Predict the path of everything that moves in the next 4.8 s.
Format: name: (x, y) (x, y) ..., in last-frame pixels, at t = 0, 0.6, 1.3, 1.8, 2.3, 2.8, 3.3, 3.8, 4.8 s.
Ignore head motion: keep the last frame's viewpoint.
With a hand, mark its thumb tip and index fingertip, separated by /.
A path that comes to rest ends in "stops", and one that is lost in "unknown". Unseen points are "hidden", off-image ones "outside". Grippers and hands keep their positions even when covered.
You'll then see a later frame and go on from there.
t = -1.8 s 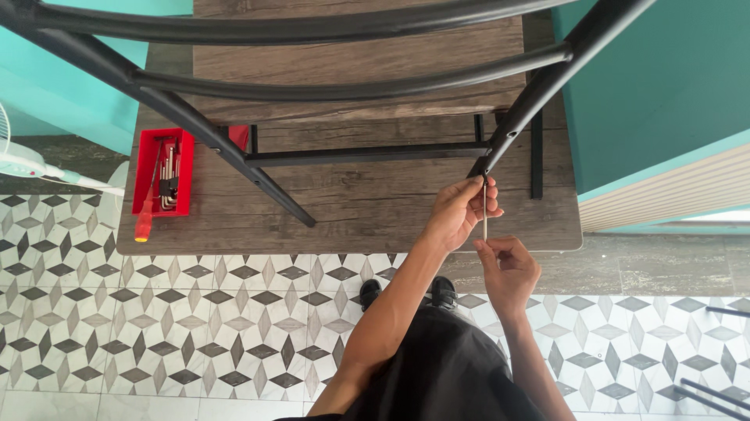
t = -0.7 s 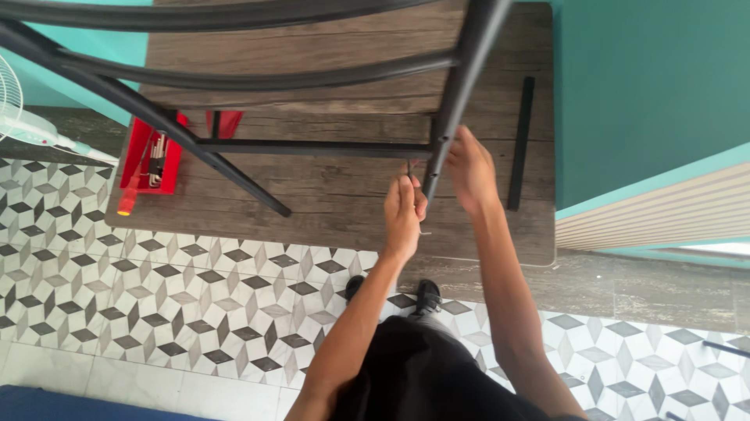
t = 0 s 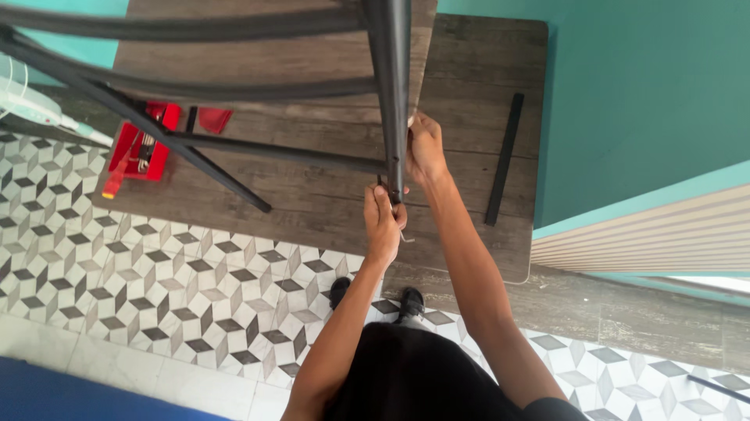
silver hex key: (397, 228) (392, 233) (285, 247) (185, 264) (146, 234) (113, 209) (120, 195) (127, 183) (100, 137)
small black screw: (380, 180) (375, 183) (274, 220) (172, 233) (152, 232) (136, 175) (171, 133) hidden hidden
left hand: (378, 189)/(391, 193) (378, 193)/(391, 193) (276, 227)/(290, 229) (171, 242)/(188, 239) (143, 243)/(158, 239) (112, 195)/(125, 195) (117, 181)/(128, 177) (119, 163)/(130, 161) (111, 148)/(98, 76)
right hand: (410, 109)/(397, 118) (424, 138)/(403, 139) (397, 160)/(408, 143) (294, 207)/(316, 200) (159, 240)/(161, 240) (138, 179)/(136, 181) (169, 137)/(174, 138) (133, 147)/(143, 154) (93, 160)/(103, 158)

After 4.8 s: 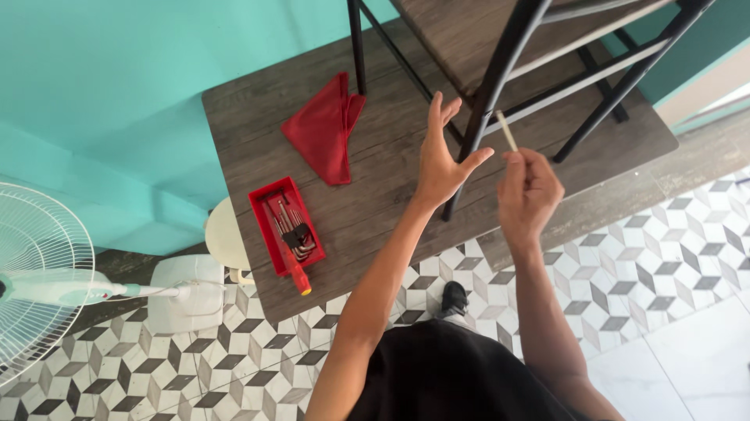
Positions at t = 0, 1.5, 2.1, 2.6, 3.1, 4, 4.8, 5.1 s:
silver hex key: (507, 133) (473, 155) (459, 169) hidden hidden (504, 283) stops
left hand: (492, 151)/(438, 92) (487, 142)/(475, 139) (474, 124)/(469, 102) (361, 178)/(360, 171) (400, 238)/(401, 232) (398, 266)/(398, 250) (523, 321)/(522, 317) (536, 294)/(535, 291)
right hand: (517, 156)/(507, 157) (506, 142)/(505, 142) (506, 144)/(484, 137) (446, 198)/(442, 198) (487, 213)/(467, 216) (429, 262)/(422, 263) (557, 312)/(550, 315) (548, 298)/(543, 300)

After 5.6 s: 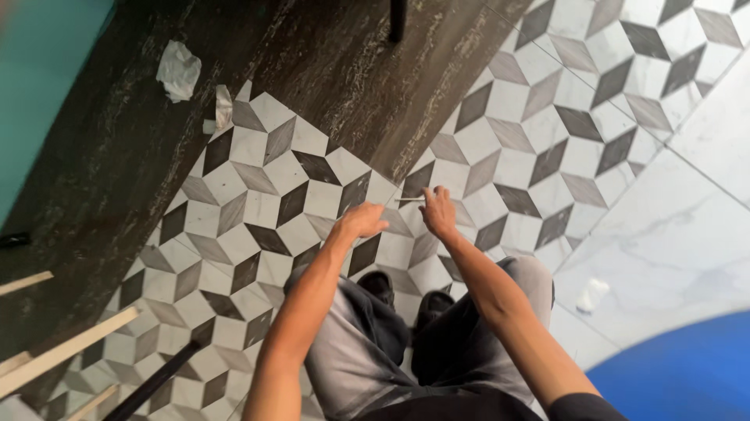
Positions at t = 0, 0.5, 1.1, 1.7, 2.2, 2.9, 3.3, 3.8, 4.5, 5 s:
silver hex key: (411, 200) (417, 186) (389, 164) (172, 68) (121, 283) outside hidden hidden hidden hidden
flat black metal bar: outside outside outside outside outside (98, 182) (33, 259) outside hidden hidden
left hand: (393, 219)/(385, 207) (406, 189)/(401, 181) (393, 174)/(406, 170) (171, 63)/(201, 49) (128, 299)/(152, 265) outside unknown
right hand: (417, 206)/(420, 186) (412, 191)/(421, 189) (400, 176)/(392, 181) outside outside (311, 220)/(289, 209) (248, 220)/(247, 209) (101, 197)/(86, 164) unknown

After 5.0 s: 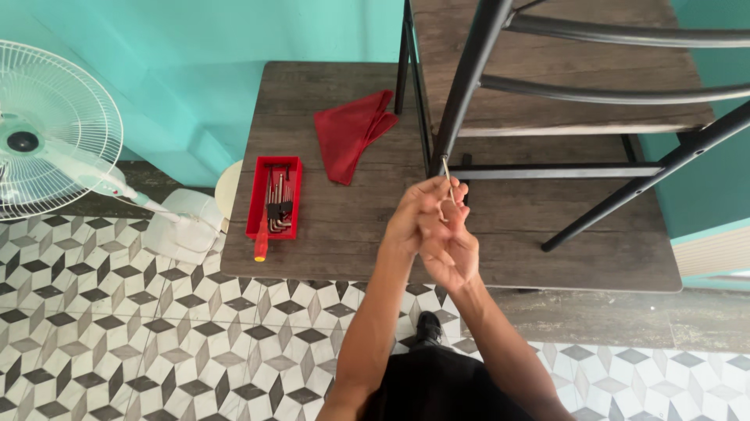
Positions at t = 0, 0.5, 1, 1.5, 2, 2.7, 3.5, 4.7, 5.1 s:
silver hex key: (450, 187) (441, 188) (445, 184) (438, 175) (447, 176) (452, 174) (459, 175) (437, 191) (433, 193)
flat black metal bar: (477, 190) (477, 190) (477, 190) (465, 204) (448, 225) (396, 278) (402, 273) (362, 221) (335, 219)
left hand: (445, 181)/(457, 185) (437, 181)/(445, 183) (442, 175)/(449, 178) (471, 240)/(464, 233) (440, 263)/(430, 244) (372, 329)/(376, 322) (376, 271)/(375, 264) (306, 216)/(304, 213) (261, 210)/(266, 198)
right hand: (462, 208)/(457, 211) (456, 230)/(460, 230) (453, 183)/(439, 180) (444, 168)/(435, 172) (450, 168)/(442, 172) (456, 156)/(449, 159) (463, 158)/(456, 161) (439, 177)/(434, 185) (435, 179)/(430, 186)

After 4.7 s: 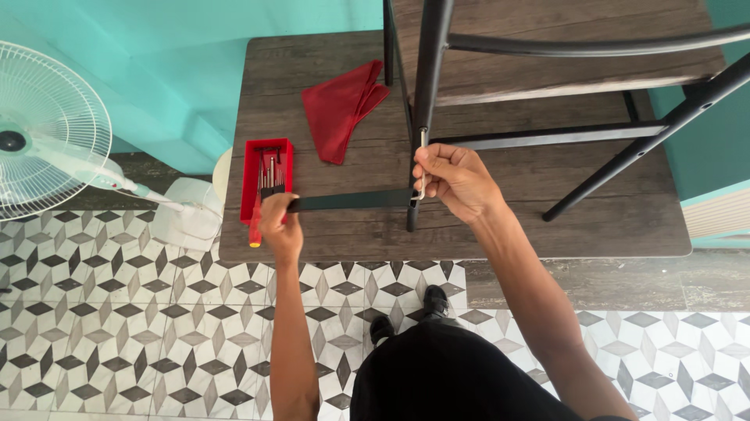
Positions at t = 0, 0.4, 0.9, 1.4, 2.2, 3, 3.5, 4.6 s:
silver hex key: (423, 166) (419, 168) (424, 163) (429, 162) (440, 164) (438, 160) (422, 160) (427, 164)
flat black metal bar: (342, 201) (311, 201) (331, 208) (339, 219) (455, 203) (601, 211) (504, 217) (527, 147)
left hand: (297, 200)/(295, 197) (250, 196)/(252, 184) (305, 202)/(302, 195) (441, 205)/(409, 193) (449, 204)/(470, 197) (430, 153)/(443, 160) (415, 152)/(426, 161) (423, 158)/(431, 150)
right hand: (424, 150)/(420, 160) (420, 153)/(416, 161) (426, 147)/(420, 156) (434, 139)/(426, 148) (456, 205)/(460, 164) (480, 211)/(473, 178) (445, 231)/(437, 217) (469, 187)/(442, 193)

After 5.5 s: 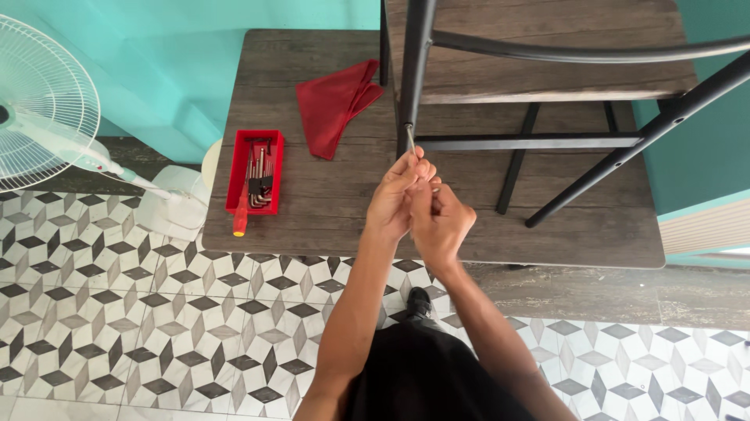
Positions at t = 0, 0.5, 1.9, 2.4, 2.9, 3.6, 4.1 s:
left hand: (414, 161)/(420, 154) (412, 155)/(416, 149) (417, 148)/(427, 145) (410, 89)/(440, 99) (406, 86)/(434, 99) (402, 88)/(432, 114) (400, 83)/(427, 113)
right hand: (422, 184)/(418, 197) (404, 191)/(407, 189) (420, 186)/(417, 205) (449, 167)/(423, 188) (434, 173)/(437, 157) (421, 184)/(427, 166) (418, 184)/(411, 183)

